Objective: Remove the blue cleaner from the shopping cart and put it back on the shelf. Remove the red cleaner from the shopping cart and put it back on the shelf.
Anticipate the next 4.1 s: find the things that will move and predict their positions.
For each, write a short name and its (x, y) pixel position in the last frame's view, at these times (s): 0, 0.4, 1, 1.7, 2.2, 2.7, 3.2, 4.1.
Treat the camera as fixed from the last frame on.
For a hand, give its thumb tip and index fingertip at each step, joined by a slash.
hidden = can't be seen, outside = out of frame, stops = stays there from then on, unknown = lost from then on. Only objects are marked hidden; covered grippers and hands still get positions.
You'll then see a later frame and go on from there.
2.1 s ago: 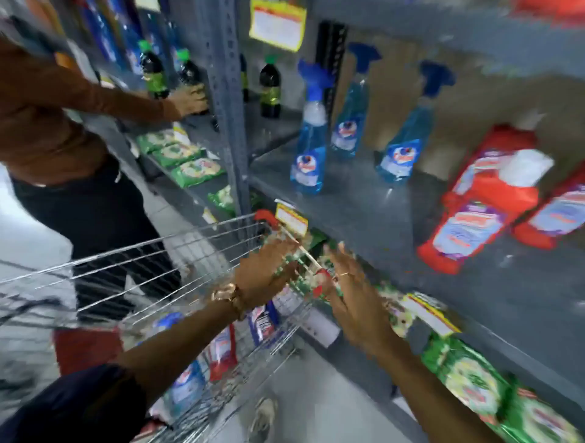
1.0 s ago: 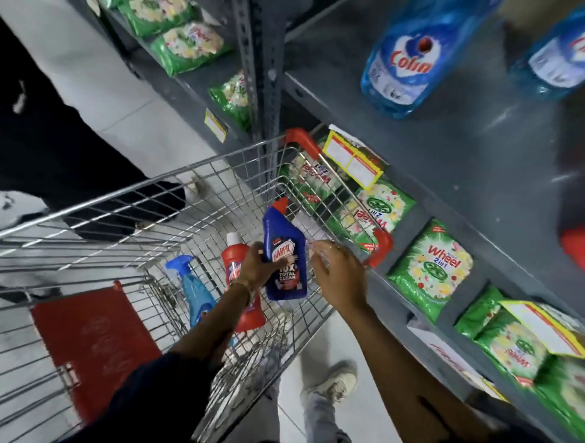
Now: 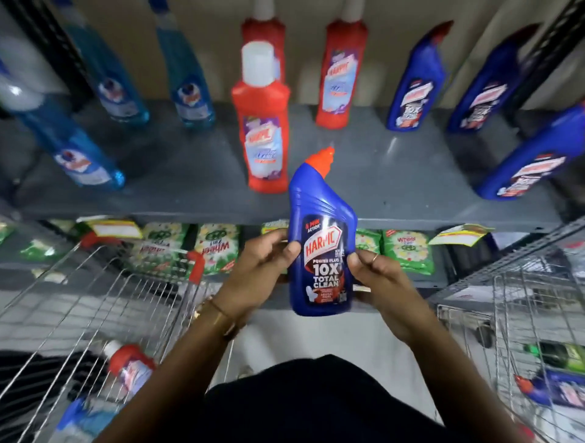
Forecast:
dark blue Harpic toilet cleaner bottle: (322, 242) (450, 166) (453, 151) (440, 168) stops
red Harpic bathroom cleaner bottle: (133, 367) (133, 367) (133, 367) (133, 367) (138, 373) (142, 374) (107, 300) (344, 195)
left hand: (298, 243)/(308, 234) (437, 173)/(437, 157) (437, 155)/(439, 141) (199, 265)/(207, 258) (135, 378)/(131, 393) (145, 372)/(141, 380) (97, 324)/(86, 313) (328, 215)/(326, 205)
right hand: (349, 256)/(333, 258) (467, 188)/(457, 172) (467, 167)/(462, 155) (258, 264)/(252, 244) (149, 326)/(148, 310) (149, 323)/(146, 308) (128, 302)/(124, 303) (366, 218)/(352, 213)

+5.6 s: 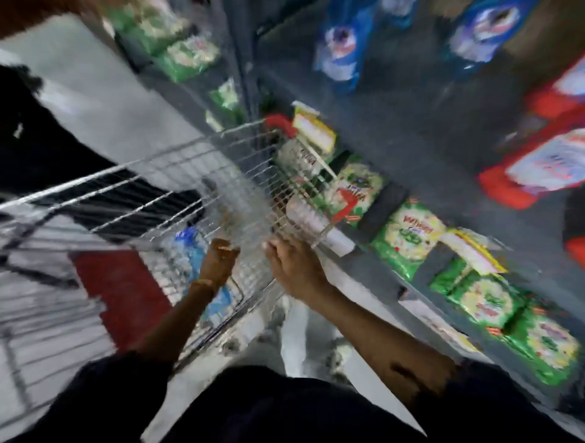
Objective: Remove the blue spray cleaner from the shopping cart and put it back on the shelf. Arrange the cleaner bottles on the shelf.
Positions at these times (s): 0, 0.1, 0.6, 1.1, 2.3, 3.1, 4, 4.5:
red Harpic bathroom cleaner bottle: (578, 251) (578, 251) (578, 251) (578, 251) (578, 251) (578, 251) outside outside
blue Colin spray bottle: (197, 265) (197, 265) (203, 269) (218, 253) (449, 159) (476, 47) (479, 59) (479, 59)
left hand: (237, 252)/(231, 246) (220, 272)/(211, 270) (208, 276)/(200, 289) (222, 268)/(214, 267) (413, 180)/(428, 171) (429, 82)/(442, 54) (490, 184)/(453, 117) (528, 317)/(548, 270)
right hand: (270, 244)/(272, 250) (249, 247)/(254, 254) (250, 249)/(254, 251) (246, 241)/(251, 245) (450, 199)/(439, 193) (466, 93)/(466, 86) outside outside

